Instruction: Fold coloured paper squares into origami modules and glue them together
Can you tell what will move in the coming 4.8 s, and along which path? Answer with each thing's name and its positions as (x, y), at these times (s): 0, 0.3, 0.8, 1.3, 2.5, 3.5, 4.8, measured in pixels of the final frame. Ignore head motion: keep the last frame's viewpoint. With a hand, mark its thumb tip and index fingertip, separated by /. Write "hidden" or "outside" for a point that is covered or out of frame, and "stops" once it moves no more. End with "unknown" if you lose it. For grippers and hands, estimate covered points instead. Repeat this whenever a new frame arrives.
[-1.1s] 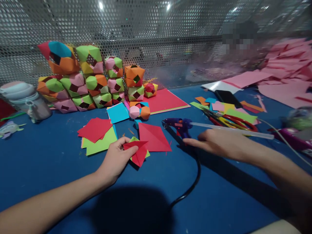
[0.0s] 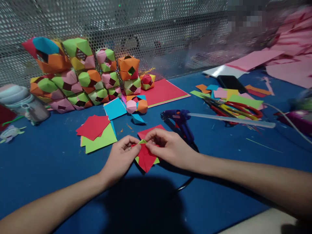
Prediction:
blue hot glue gun: (178, 118) (178, 118) (178, 118) (178, 118) (178, 118) (178, 116) (163, 142)
red and green origami module: (146, 156) (145, 156) (149, 161) (149, 160) (141, 150) (132, 138) (134, 142)
left hand: (142, 145)/(141, 147) (142, 145)/(142, 147) (147, 150)/(146, 150) (145, 150)/(144, 152) (141, 142)/(145, 144) (130, 133)/(131, 135) (134, 135)/(136, 139)
right hand: (148, 146)/(146, 145) (151, 146)/(145, 149) (148, 149)/(149, 146) (151, 146)/(147, 144) (149, 144)/(148, 144) (173, 127)/(172, 131) (163, 147)/(167, 149)

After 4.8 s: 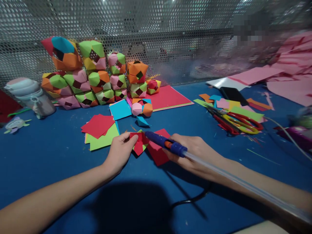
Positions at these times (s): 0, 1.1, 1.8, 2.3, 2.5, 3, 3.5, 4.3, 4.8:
blue hot glue gun: (168, 144) (169, 146) (170, 146) (172, 142) (183, 127) (177, 120) (179, 120) stops
red and green origami module: (139, 142) (140, 144) (140, 144) (140, 143) (139, 142) (139, 143) (150, 155) (152, 160) (152, 160)
left hand: (140, 136)/(141, 139) (140, 137)/(143, 141) (140, 136)/(143, 140) (139, 136)/(142, 138) (137, 135)/(139, 136) (137, 136)/(138, 139) (150, 146)/(148, 150) (151, 148)/(152, 153) (150, 148)/(151, 150)
right hand: (168, 149)/(171, 152) (169, 151)/(173, 152) (170, 151)/(176, 153) (170, 148)/(176, 152) (172, 135)/(174, 141) (178, 132)/(203, 142) (153, 147)/(155, 147) (154, 150)/(156, 149) (157, 145)/(153, 143)

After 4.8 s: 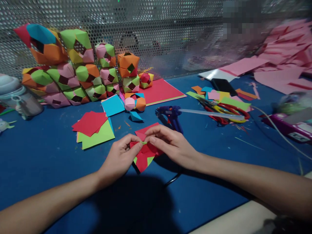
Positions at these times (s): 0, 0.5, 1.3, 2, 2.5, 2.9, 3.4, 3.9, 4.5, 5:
red and green origami module: (144, 156) (145, 163) (143, 155) (127, 129) (119, 121) (127, 120) stops
red paper square: (147, 131) (147, 131) (147, 131) (155, 137) (152, 142) (151, 148) (154, 151) (153, 144) (150, 161) (152, 157)
left hand: (143, 144)/(144, 146) (145, 152)/(148, 156) (139, 145)/(142, 147) (128, 134)/(122, 118) (121, 129)/(109, 112) (124, 125)/(114, 113) (124, 134)/(122, 118) (145, 178)/(150, 157) (128, 161)/(137, 156) (127, 159)/(132, 153)
right hand: (150, 140)/(146, 138) (151, 151)/(149, 154) (155, 151)/(147, 147) (154, 159)/(145, 146) (157, 166)/(146, 155) (162, 176)/(148, 166) (164, 180)/(149, 167) (164, 164)/(152, 158) (165, 149)/(149, 140) (171, 178)/(151, 146)

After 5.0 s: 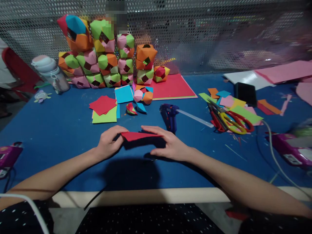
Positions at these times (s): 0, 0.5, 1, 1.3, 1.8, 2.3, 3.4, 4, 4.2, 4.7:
left hand: (124, 135)/(128, 132) (128, 132)/(131, 131) (126, 133)/(130, 133) (124, 134)/(126, 136) (124, 135)/(125, 138) (127, 137)/(126, 137) (132, 138)/(126, 135) (131, 137)/(127, 134) (133, 141)/(134, 139) (144, 156)/(142, 143)
right hand: (149, 153)/(143, 131) (152, 132)/(149, 133) (150, 134)/(145, 134) (150, 136)/(146, 138) (147, 141)/(142, 141) (148, 141)/(144, 141) (149, 143)/(147, 142) (152, 144)/(149, 144) (152, 144)/(148, 144) (149, 147)/(139, 138)

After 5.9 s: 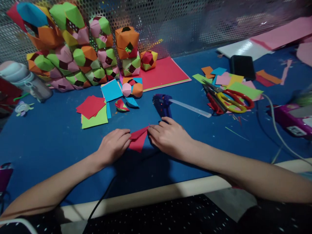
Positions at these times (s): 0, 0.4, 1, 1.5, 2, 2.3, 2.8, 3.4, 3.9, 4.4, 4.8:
left hand: (130, 140)/(132, 137) (128, 135)/(127, 135) (122, 131)/(124, 130) (120, 131)/(123, 132) (120, 130)/(122, 132) (121, 130)/(121, 132) (122, 132)/(122, 131) (122, 131)/(122, 133) (121, 131)/(122, 132) (122, 134)/(125, 132) (129, 154)/(136, 151)
right hand: (150, 135)/(152, 134) (147, 133)/(151, 134) (145, 131)/(148, 132) (143, 136)/(136, 136) (142, 141)/(138, 143) (142, 143)/(139, 144) (142, 144)/(138, 144) (143, 141)/(141, 142) (142, 143)/(141, 144) (141, 143)/(138, 140) (141, 141)/(138, 140)

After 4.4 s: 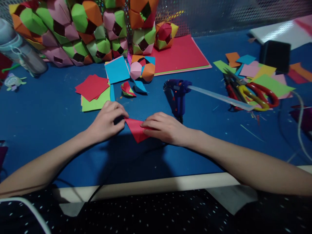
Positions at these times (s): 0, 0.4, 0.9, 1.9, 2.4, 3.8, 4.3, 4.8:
left hand: (126, 121)/(129, 119) (132, 142)/(138, 140) (132, 142)/(138, 141) (140, 148)/(136, 143) (141, 150)/(135, 145) (132, 141)/(138, 135) (134, 141)/(135, 141) (137, 143)/(141, 132)
right hand: (146, 132)/(142, 129) (146, 130)/(142, 128) (146, 132)/(142, 129) (156, 140)/(150, 134) (152, 139)/(149, 136) (147, 135)/(146, 136) (147, 136)/(146, 137) (148, 138)/(146, 138)

